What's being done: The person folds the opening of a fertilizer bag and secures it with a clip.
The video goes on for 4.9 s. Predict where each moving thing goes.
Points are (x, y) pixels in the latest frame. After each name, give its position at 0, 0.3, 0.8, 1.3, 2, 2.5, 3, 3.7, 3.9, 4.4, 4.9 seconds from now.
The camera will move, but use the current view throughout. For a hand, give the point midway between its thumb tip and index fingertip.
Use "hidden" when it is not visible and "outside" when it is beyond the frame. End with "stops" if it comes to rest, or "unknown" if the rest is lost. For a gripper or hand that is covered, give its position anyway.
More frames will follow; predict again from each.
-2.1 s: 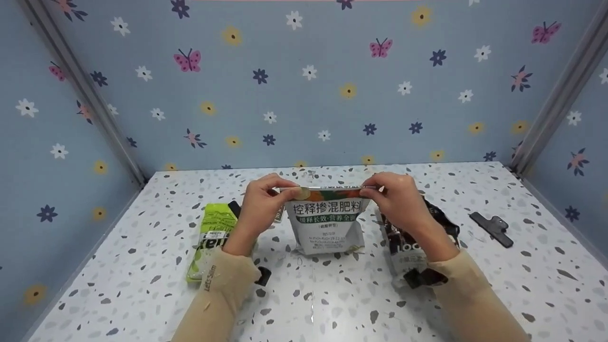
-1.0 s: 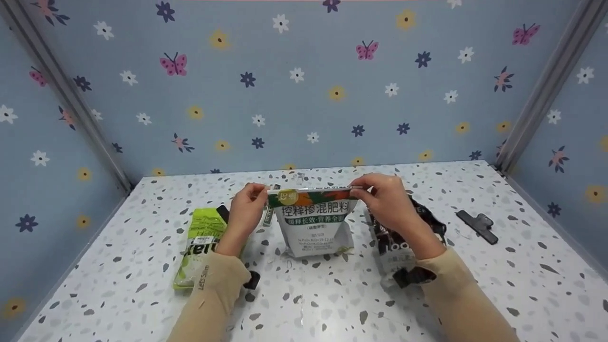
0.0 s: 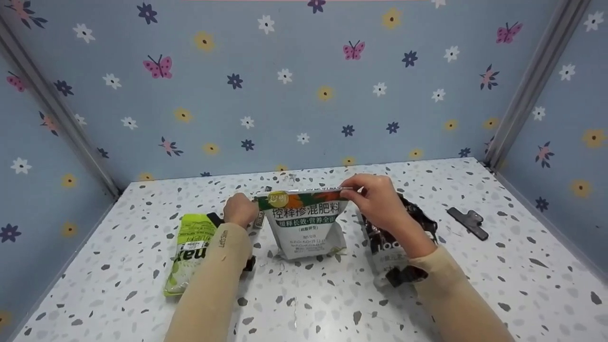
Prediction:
piano-key patterned metal clip: (259, 219) (260, 219) (259, 216) (264, 202) (267, 176) (287, 168) (305, 174) (313, 194) stops
left hand: (247, 202) (247, 203) (248, 192) (249, 185) (256, 162) (276, 154) (293, 160) (306, 179) stops

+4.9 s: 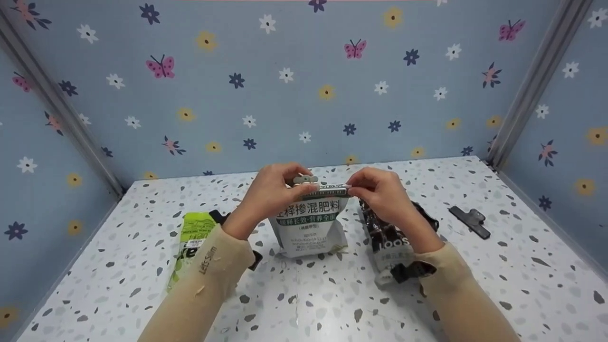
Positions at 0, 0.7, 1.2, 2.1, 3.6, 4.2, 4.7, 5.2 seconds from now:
white and green fertilizer bag: (308, 224) (306, 223) (305, 222) (304, 218) (301, 237) (301, 241) (301, 240) (292, 241)
piano-key patterned metal clip: (313, 192) (310, 190) (307, 188) (305, 180) (302, 196) (299, 204) (298, 203) (287, 207)
left hand: (309, 179) (269, 187) (265, 194) (273, 207) (272, 219) (271, 230) (260, 216) (296, 200)
right hand: (341, 186) (340, 183) (332, 194) (323, 197) (321, 222) (318, 230) (323, 228) (344, 201)

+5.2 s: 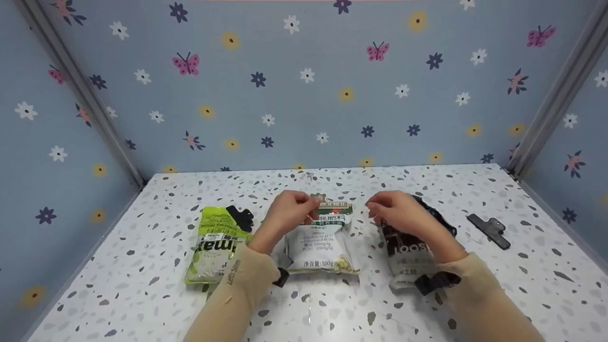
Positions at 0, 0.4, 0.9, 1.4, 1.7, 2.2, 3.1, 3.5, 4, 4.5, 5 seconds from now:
black Bud Power soil bag: (414, 240) (414, 240) (414, 240) (415, 240) (418, 240) (419, 240) (419, 237) (419, 232) (419, 227) (419, 222) (421, 222)
left hand: (313, 200) (349, 189) (372, 188) (373, 195) (373, 196) (372, 193) (373, 187) (375, 182) (379, 179) (383, 176) (387, 179)
right hand: (360, 203) (415, 195) (435, 211) (434, 218) (438, 217) (444, 216) (449, 214) (452, 211) (457, 209) (462, 206) (466, 209)

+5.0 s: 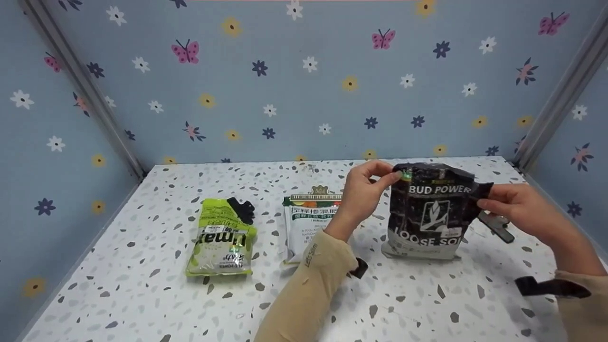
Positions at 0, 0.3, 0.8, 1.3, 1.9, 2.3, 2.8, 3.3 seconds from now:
left hand: (392, 171) (391, 171) (392, 173) (393, 178) (398, 171) (433, 172) (435, 176) (439, 177)
right hand: (472, 202) (469, 207) (466, 188) (452, 179) (442, 186) (438, 186) (437, 186) (447, 195)

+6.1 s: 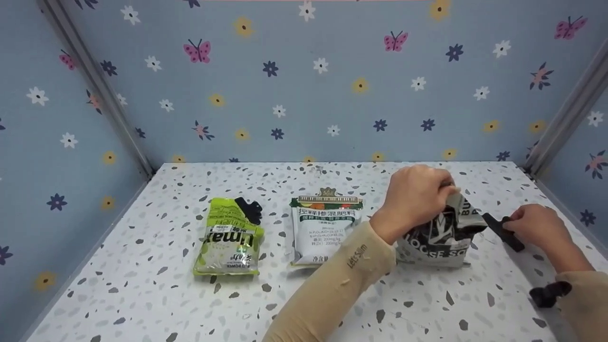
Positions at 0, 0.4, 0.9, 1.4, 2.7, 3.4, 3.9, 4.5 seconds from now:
black plastic bag clip: (504, 231) (505, 231) (497, 223) (496, 206) (465, 208) (463, 206) (462, 204) (460, 199)
left hand: (449, 186) (448, 186) (448, 186) (447, 185) (441, 177) (440, 178) (439, 176) (407, 160)
right hand: (502, 222) (496, 216) (490, 209) (491, 193) (462, 192) (459, 193) (456, 208) (453, 204)

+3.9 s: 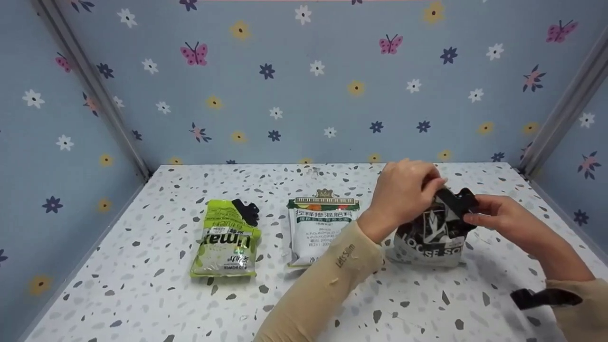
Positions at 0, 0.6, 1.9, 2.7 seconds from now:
black Bud Power soil bag: (431, 224) (429, 221) (423, 213) hidden
black plastic bag clip: (457, 204) (455, 200) (443, 187) hidden
left hand: (434, 177) (402, 162) (385, 198) unknown
right hand: (451, 208) (448, 205) (443, 193) unknown

